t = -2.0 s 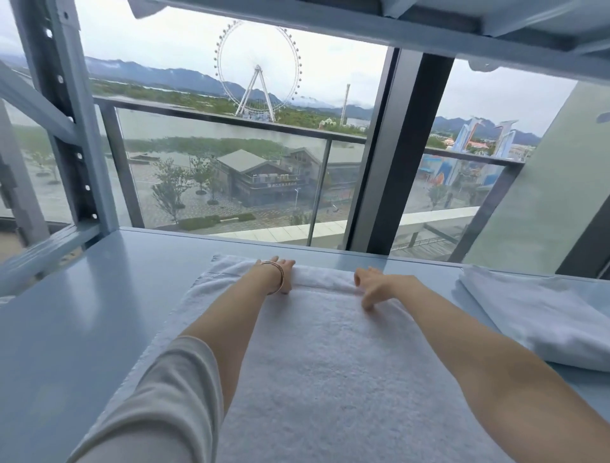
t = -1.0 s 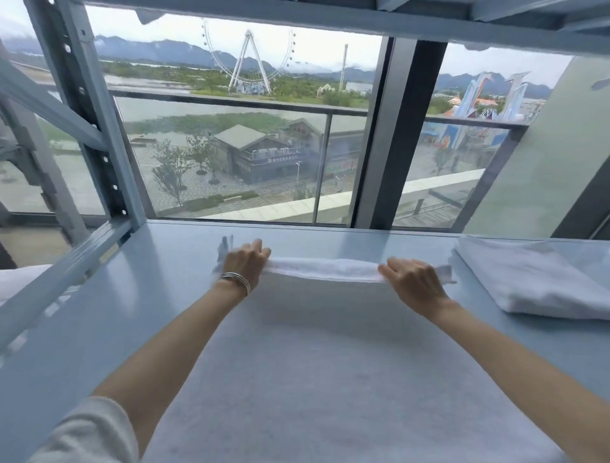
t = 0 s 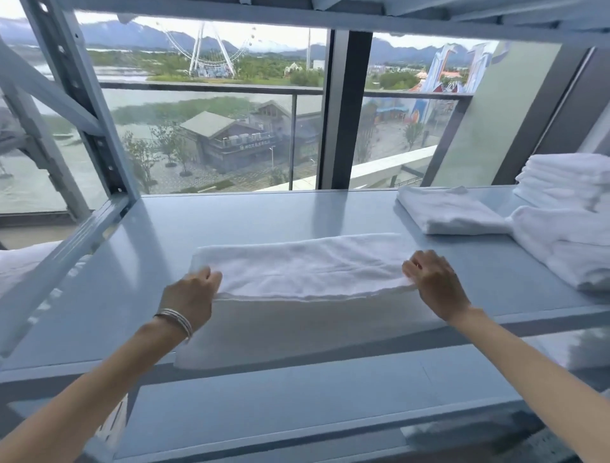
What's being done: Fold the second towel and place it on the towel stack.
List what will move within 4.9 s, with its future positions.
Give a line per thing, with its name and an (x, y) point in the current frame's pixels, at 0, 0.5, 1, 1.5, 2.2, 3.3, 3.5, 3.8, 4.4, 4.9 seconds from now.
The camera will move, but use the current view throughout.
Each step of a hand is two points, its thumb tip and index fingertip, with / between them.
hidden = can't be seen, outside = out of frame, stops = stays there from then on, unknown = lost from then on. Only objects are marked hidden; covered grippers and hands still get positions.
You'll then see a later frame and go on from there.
white terry towel: (310, 296) (314, 305) (321, 306) (315, 312) (310, 286) (310, 286) (310, 286) (310, 286) (302, 286) (293, 286)
left hand: (204, 289)/(212, 283) (212, 336)/(222, 328) (205, 316)/(219, 313) (244, 341)/(236, 325) (289, 316)/(292, 282) (209, 324)/(236, 290) (264, 298)/(259, 272) (293, 261)/(292, 243) (241, 261)/(237, 244) (269, 292)/(276, 269)
right hand: (436, 282)/(416, 275) (444, 308)/(430, 303) (459, 300)/(440, 301) (383, 313)/(373, 298) (326, 313)/(312, 285) (420, 310)/(383, 279) (360, 302)/(349, 272) (295, 261)/(296, 243) (298, 277)/(311, 260) (274, 286)/(283, 269)

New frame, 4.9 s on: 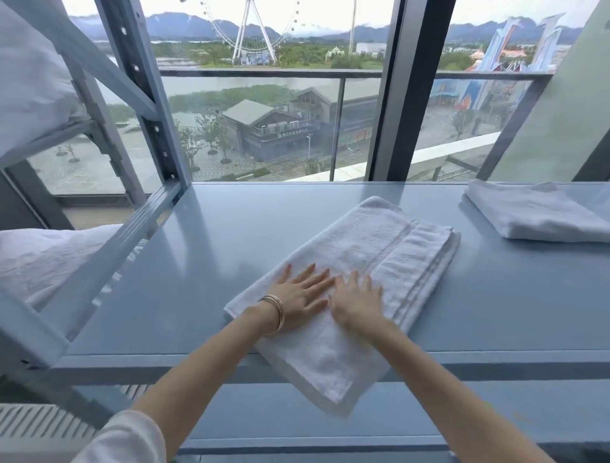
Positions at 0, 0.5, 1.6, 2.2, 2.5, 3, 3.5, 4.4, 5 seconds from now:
white terry towel: (355, 291) (342, 281) (386, 358) (393, 334) (365, 289) (345, 266) (346, 259) (415, 337) (422, 340)
left hand: (327, 295)/(334, 271) (330, 287)/(327, 262) (345, 451)/(359, 429) (340, 277)/(335, 263) (318, 225)/(315, 216) (296, 231)/(301, 238) (312, 222)/(302, 200) (413, 321)/(394, 284) (367, 409)/(397, 349)
right hand: (332, 289)/(340, 270) (342, 308)/(347, 280) (463, 462)/(436, 456) (403, 280)/(407, 265) (391, 231)/(396, 228) (386, 247)/(375, 233) (361, 226)/(364, 208) (415, 417)/(425, 356) (459, 389)/(443, 352)

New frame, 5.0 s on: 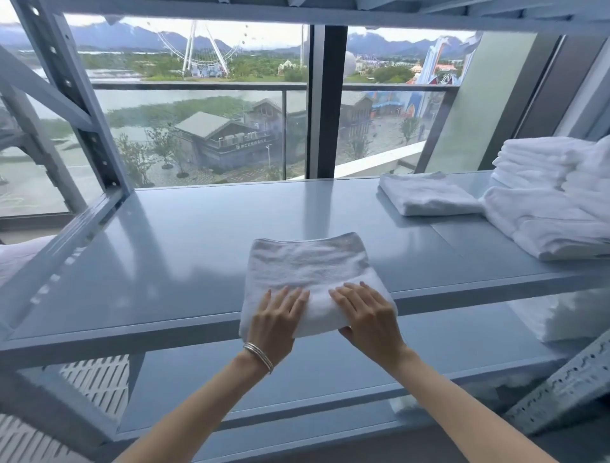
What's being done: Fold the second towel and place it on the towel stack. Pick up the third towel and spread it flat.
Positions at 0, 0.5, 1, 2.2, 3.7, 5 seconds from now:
white terry towel: (315, 284) (376, 269) (485, 249) (432, 147) (431, 185) (431, 185)
white towel with small label: (600, 158) (600, 158) (600, 158) (600, 158) (600, 158) outside
left hand: (283, 347)/(304, 298) (370, 290)/(375, 268) (461, 257)/(463, 230) (413, 190)/(424, 176) (540, 227)/(571, 209) (520, 129)/(539, 116)
right hand: (348, 321)/(335, 294) (422, 299)/(417, 270) (527, 249)/(540, 226) (482, 186)/(470, 166) outside (572, 129)/(568, 116)

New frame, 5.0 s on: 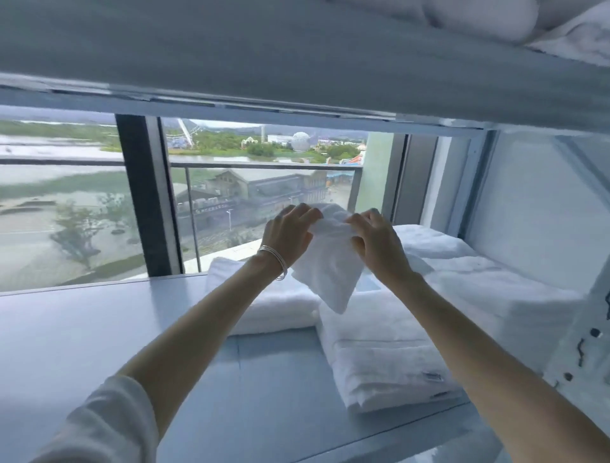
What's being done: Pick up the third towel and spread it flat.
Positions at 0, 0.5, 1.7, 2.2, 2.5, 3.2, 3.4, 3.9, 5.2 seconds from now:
white towel with small label: (329, 253) outside outside outside outside outside outside outside outside
left hand: (301, 238)/(315, 223) outside outside outside outside outside outside outside outside
right hand: (356, 239)/(348, 223) outside outside outside outside (7, 338)/outside (21, 379)/(20, 347) outside outside

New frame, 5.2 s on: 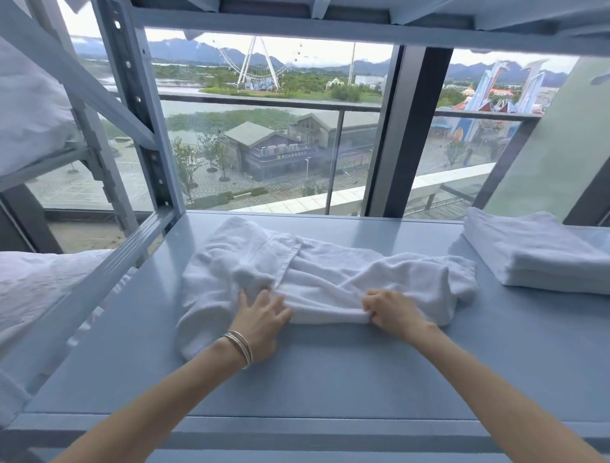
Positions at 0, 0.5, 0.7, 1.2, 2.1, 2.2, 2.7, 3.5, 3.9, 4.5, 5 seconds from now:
white towel with small label: (319, 282) (363, 289) (390, 299) (368, 318) (310, 332) (306, 331) (319, 338) (305, 310) (286, 289) (273, 292) (273, 294)
left hand: (272, 336)/(283, 313) (322, 328)/(314, 312) (321, 323)/(329, 309) (205, 292)/(211, 288) (237, 301)/(240, 282) (245, 315)/(254, 298) (252, 332)/(256, 300) (224, 311)/(216, 287) (201, 316)/(197, 293) (255, 346)/(266, 312) (258, 331)/(294, 305)
right hand: (377, 308)/(367, 307) (368, 325)/(352, 319) (421, 322)/(402, 322) (326, 308)/(313, 289) (278, 312)/(286, 314) (260, 298)/(263, 300) (267, 283)/(269, 282) (230, 299)/(236, 278) (200, 316)/(218, 290) (320, 346)/(314, 344) (330, 366)/(332, 342)

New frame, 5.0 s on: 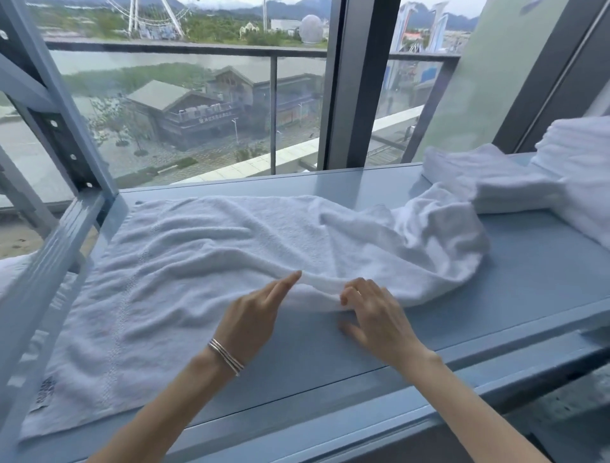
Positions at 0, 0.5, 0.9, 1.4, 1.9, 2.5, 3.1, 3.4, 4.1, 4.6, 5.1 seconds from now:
white towel with small label: (267, 267) (265, 273) (255, 272) (269, 279) (280, 275) (317, 278) (305, 276) (316, 277) (324, 261) (382, 262) (349, 267)
left hand: (267, 310)/(300, 274) (290, 318)/(314, 302) (301, 314)/(311, 311) (342, 319)/(333, 307) (372, 309)/(361, 300) (392, 315)/(396, 319) (405, 294)/(376, 283) (445, 293)/(438, 277) (441, 276)/(438, 270) (498, 266)/(470, 270) (410, 285)/(405, 271)
right hand: (344, 326)/(344, 302) (332, 292)/(338, 300) (385, 313)/(373, 285) (413, 289)/(399, 280) (453, 304)/(440, 305) (472, 280)/(461, 289) (495, 289)/(486, 291) (467, 298)/(471, 300) (454, 268)/(441, 230) (520, 236)/(510, 238) (486, 238)/(466, 236)

